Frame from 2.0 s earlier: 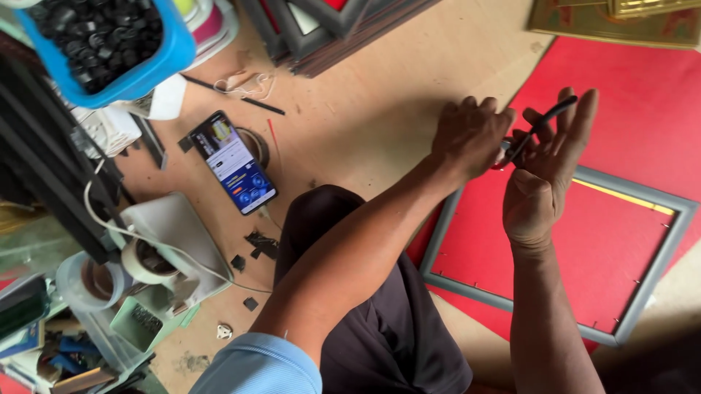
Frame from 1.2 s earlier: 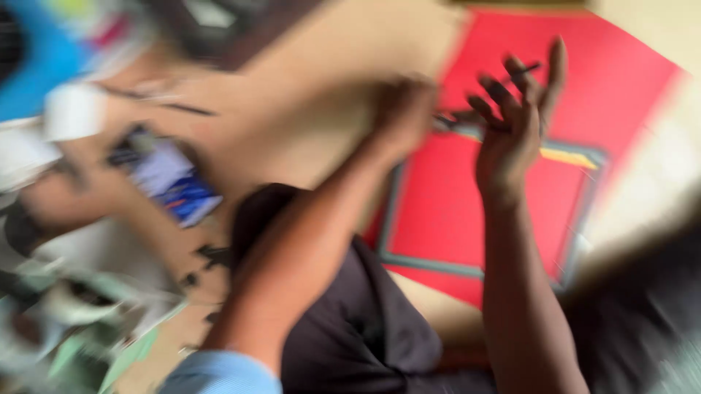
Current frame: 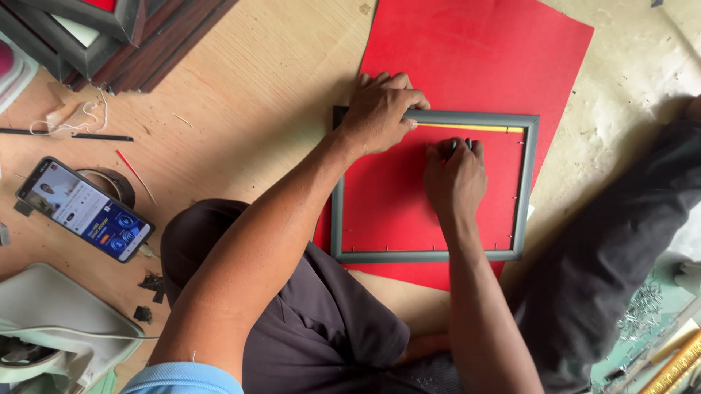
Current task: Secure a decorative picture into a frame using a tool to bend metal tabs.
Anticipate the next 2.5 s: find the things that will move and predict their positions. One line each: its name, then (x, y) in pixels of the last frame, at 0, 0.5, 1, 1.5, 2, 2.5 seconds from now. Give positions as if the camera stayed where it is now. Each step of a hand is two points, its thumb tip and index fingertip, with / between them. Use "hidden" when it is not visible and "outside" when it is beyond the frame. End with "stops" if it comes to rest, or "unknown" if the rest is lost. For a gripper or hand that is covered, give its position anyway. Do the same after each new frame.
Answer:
gray picture frame with red backing: (434, 186) (433, 186) (431, 184) (424, 182) stops
black-handled pliers: (456, 148) (449, 133) (460, 162) (435, 99) (421, 101) (416, 101)
left hand: (412, 126)/(422, 112) (420, 126)/(418, 114) (420, 123)/(414, 111) (405, 121)/(396, 108) (404, 126)/(391, 112) (402, 124)/(390, 110)
right hand: (432, 148)/(441, 155) (423, 131)/(431, 145) (454, 126)/(446, 113) (471, 95)/(464, 49) (439, 139)/(462, 52) (423, 145)/(444, 54)

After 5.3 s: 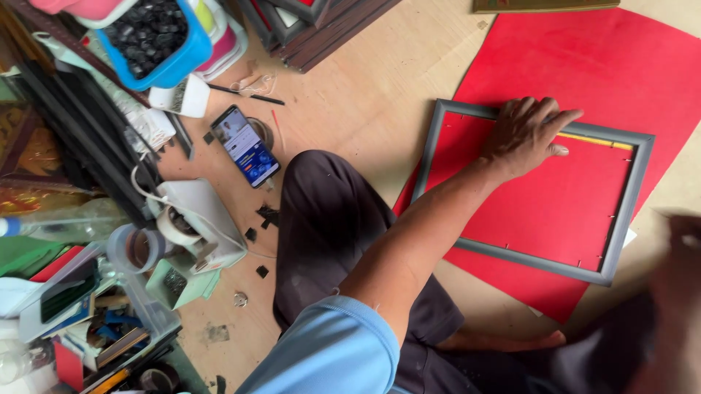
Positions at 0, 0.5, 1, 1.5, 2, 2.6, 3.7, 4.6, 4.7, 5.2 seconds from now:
gray picture frame with red backing: (531, 188) (517, 221) (512, 225) (511, 223) (513, 223) (516, 220) (513, 229) (516, 237) (529, 240) (529, 232)
black-handled pliers: hidden (617, 213) (614, 185) (645, 198) (642, 145) (613, 145) (601, 157) (663, 288) (669, 302) outside
left hand: (561, 153)/(579, 110) (570, 170)/(574, 153) (569, 173)/(571, 160) (576, 179)/(567, 158) (570, 175)/(567, 159) (560, 166)/(558, 153) (564, 180)/(560, 167) (556, 164)/(570, 145) (519, 174)/(526, 143) (471, 222)/(445, 179)
right hand: (661, 232)/(670, 233) (572, 208)/(582, 209) (563, 187)/(579, 189) (633, 174)/(622, 173) (660, 160)/(660, 116) (650, 168)/(667, 105) (595, 201)/(650, 127) outside outside (600, 269)/(655, 252)

